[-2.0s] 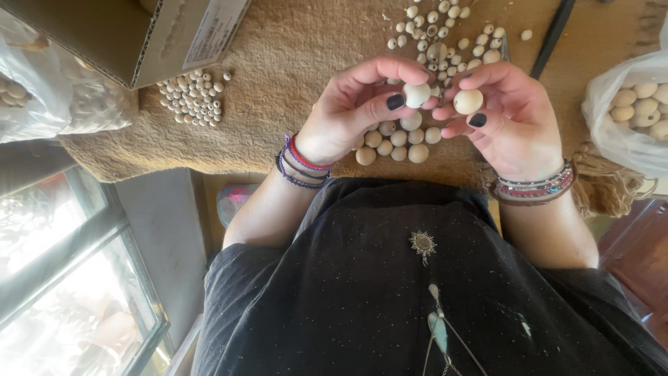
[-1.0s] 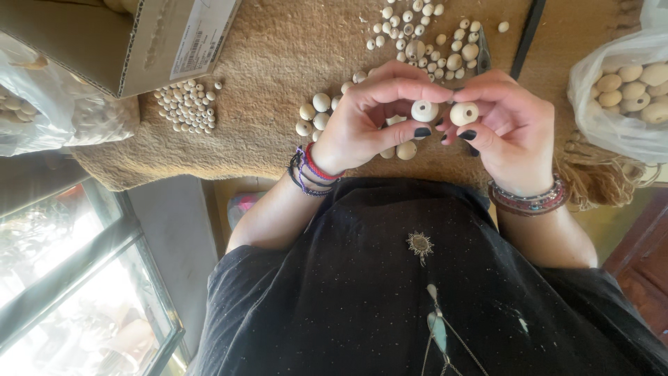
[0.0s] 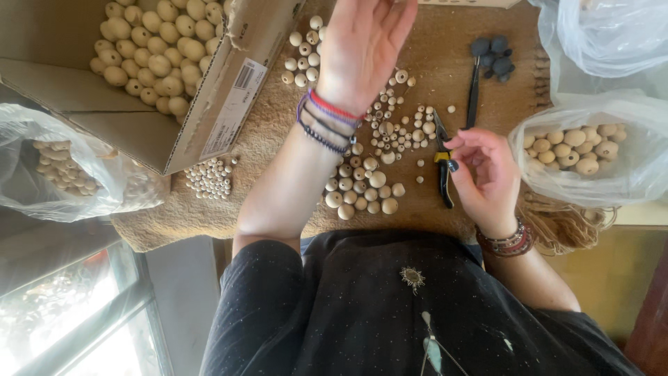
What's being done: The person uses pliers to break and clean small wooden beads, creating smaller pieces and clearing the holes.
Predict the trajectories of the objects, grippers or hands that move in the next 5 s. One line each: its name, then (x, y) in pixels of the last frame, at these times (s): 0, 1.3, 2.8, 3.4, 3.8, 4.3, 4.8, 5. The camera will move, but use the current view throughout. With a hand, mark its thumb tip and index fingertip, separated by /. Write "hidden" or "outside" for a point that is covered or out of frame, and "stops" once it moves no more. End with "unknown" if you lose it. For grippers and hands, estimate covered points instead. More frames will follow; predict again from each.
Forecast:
small wooden bead: hidden hidden hidden (372, 165) (375, 175) (368, 183) (348, 187) (332, 185)
small wooden bead: (420, 180) (420, 180) (420, 180) (416, 178) (413, 169) (412, 167) (407, 163) (404, 163)
left hand: outside (369, 160)/(369, 139) (361, 181)/(362, 174) (369, 164)/(374, 164) (368, 180)/(381, 170) (370, 191)/(366, 177) (346, 194)/(348, 181) (330, 193)/(333, 178)
right hand: (456, 158)/(462, 136) (387, 169)/(382, 152) (548, 170)/(541, 150) (419, 180)/(414, 175) (417, 167)/(411, 164) (418, 165)/(411, 161) (414, 164)/(405, 158) (412, 164)/(403, 158)

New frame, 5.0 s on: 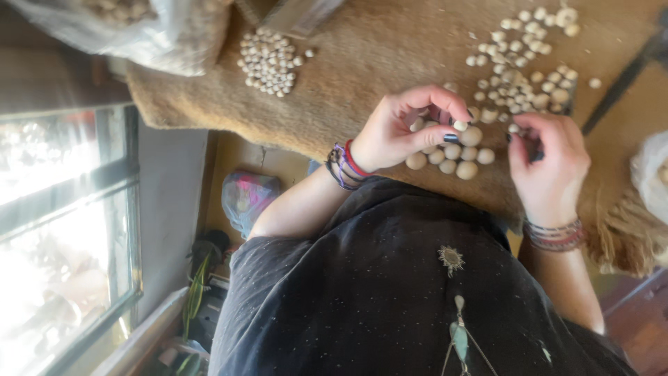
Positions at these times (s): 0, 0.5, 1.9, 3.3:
small wooden bead: (460, 125) (296, 62) hidden hidden
small wooden bead: (514, 128) (510, 115) hidden hidden
left hand: (453, 133)/(465, 116) (292, 67)/(288, 58) (470, 142)/(495, 138) (448, 118)/(464, 82)
right hand: (521, 134)/(518, 122) (525, 123)/(522, 106) (472, 160)/(474, 132) (529, 133)/(506, 122)

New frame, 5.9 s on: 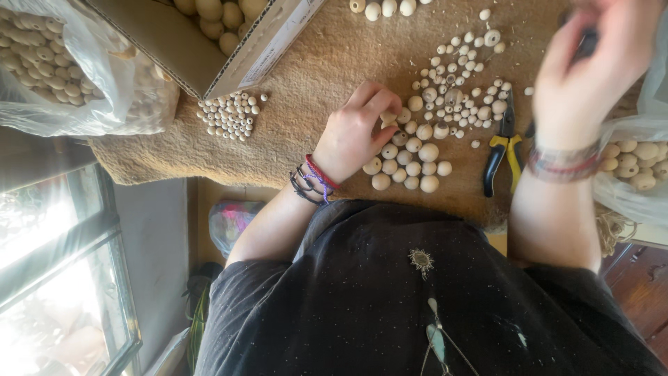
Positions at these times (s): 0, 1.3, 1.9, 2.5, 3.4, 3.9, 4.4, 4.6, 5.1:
large wooden bead: (387, 118) (385, 125) (468, 175) (467, 163) (488, 164) (492, 174) (493, 147) (540, 92) hidden
large wooden bead: hidden hidden hidden hidden (380, 136) (452, 163) (499, 122) (552, 68) hidden
left hand: (396, 131)/(397, 110) (373, 130)/(394, 111) (465, 193)/(469, 160) (470, 183)/(464, 148) (374, 142)/(386, 129) (436, 168)/(455, 148) (446, 148)/(462, 125) (426, 131)/(439, 117) (389, 117)/(398, 104)
right hand: (590, 13)/outside (626, 180)/(625, 158) (462, 177)/(477, 161) (467, 170)/(477, 155) (465, 156)/(466, 148) (451, 169)/(463, 152) (501, 134)/(496, 104) (577, 73)/(561, 34) (641, 28)/outside

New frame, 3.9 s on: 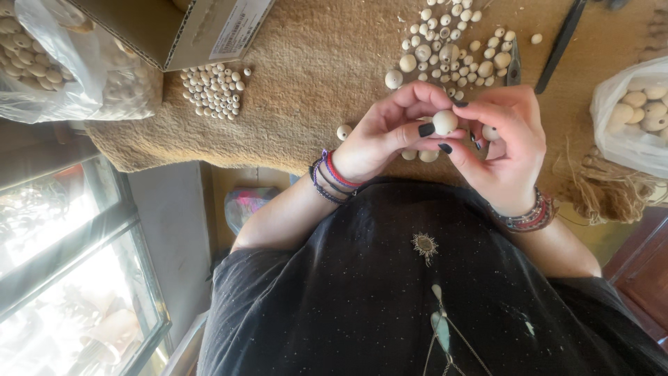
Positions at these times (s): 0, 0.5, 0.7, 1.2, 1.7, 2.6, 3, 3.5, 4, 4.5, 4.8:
large wooden bead: (491, 132) (491, 102) (543, 30) hidden hidden hidden hidden hidden hidden hidden hidden
large wooden bead: (445, 122) (497, 71) outside hidden hidden hidden hidden hidden hidden hidden hidden
large wooden bead: hidden hidden hidden hidden (395, 78) (428, 103) (438, 106) (453, 106) (459, 104) (464, 107) (496, 120)
left hand: (424, 128)/(447, 105) (437, 107)/(456, 80) (415, 90)/(431, 74) (374, 79)/(386, 63) (393, 91)/(404, 62) (422, 115)/(437, 86) (441, 126)/(446, 87) (453, 132)/(452, 83) (453, 131)/(452, 86) (454, 128)/(458, 92) (421, 97)/(439, 83)
right hand: (445, 131)/(458, 110) (499, 85)/(493, 52) (586, 1)/outside outside (463, 92)/(457, 74) (434, 119)/(452, 93) (437, 121)/(459, 91) (443, 109)/(462, 89) (454, 108)/(469, 89) (458, 109)/(474, 91) (495, 121)/(511, 108)

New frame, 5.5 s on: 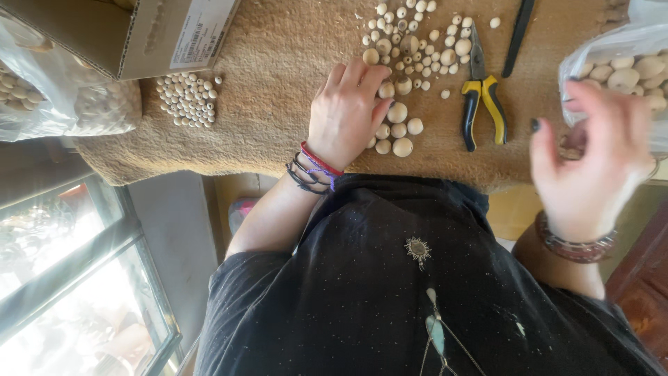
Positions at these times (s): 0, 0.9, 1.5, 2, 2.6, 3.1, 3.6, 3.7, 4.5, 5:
large wooden bead: (386, 90) (390, 105) (402, 121) (395, 109) (408, 85) outside hidden hidden hidden hidden
large wooden bead: hidden (421, 101) (455, 119) (466, 109) (459, 99) hidden hidden hidden hidden hidden
left hand: (385, 101)/(382, 79) (394, 120)/(395, 91) (401, 142)/(405, 106) (387, 125)/(397, 93) (387, 88)/(417, 71) outside outside outside outside outside
right hand: (553, 109)/(569, 88) (415, 103)/(418, 88) (462, 140)/(459, 103) (483, 118)/(458, 96) (465, 108)/(463, 83) (503, 85)/(526, 48) (494, 89)/(505, 65) (495, 81)/(491, 63) (507, 16)/(491, 7) outside

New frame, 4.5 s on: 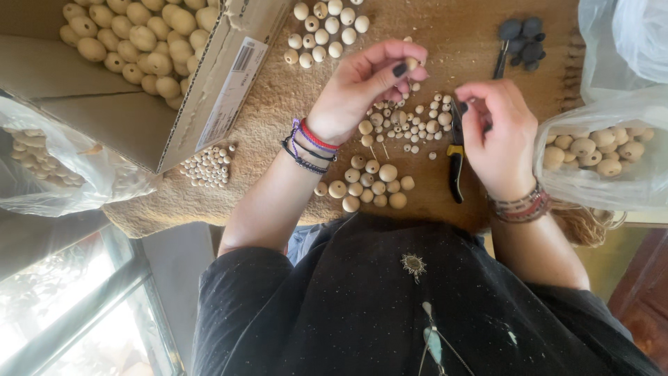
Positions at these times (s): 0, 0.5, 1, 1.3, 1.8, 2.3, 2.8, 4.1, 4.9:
small wooden bead: (411, 64) (356, 64) (346, 91) (347, 106) (349, 118) (348, 124) (334, 137) hidden hidden
left hand: (403, 73)/(421, 56) (348, 64)/(367, 70) (336, 90)/(355, 93) (337, 104)/(357, 107) (340, 117)/(354, 116) (338, 124)/(355, 123) (328, 138)/(338, 130) (227, 204)/(234, 199) (337, 202)/(333, 179)
right hand: (475, 105)/(461, 98) (445, 58)/(434, 51) (398, 66)/(392, 64) (482, 86)/(467, 88) (452, 132)/(441, 119) (413, 147)/(410, 143) (394, 178)/(392, 170) (389, 179)/(384, 174) (352, 195)/(352, 181)

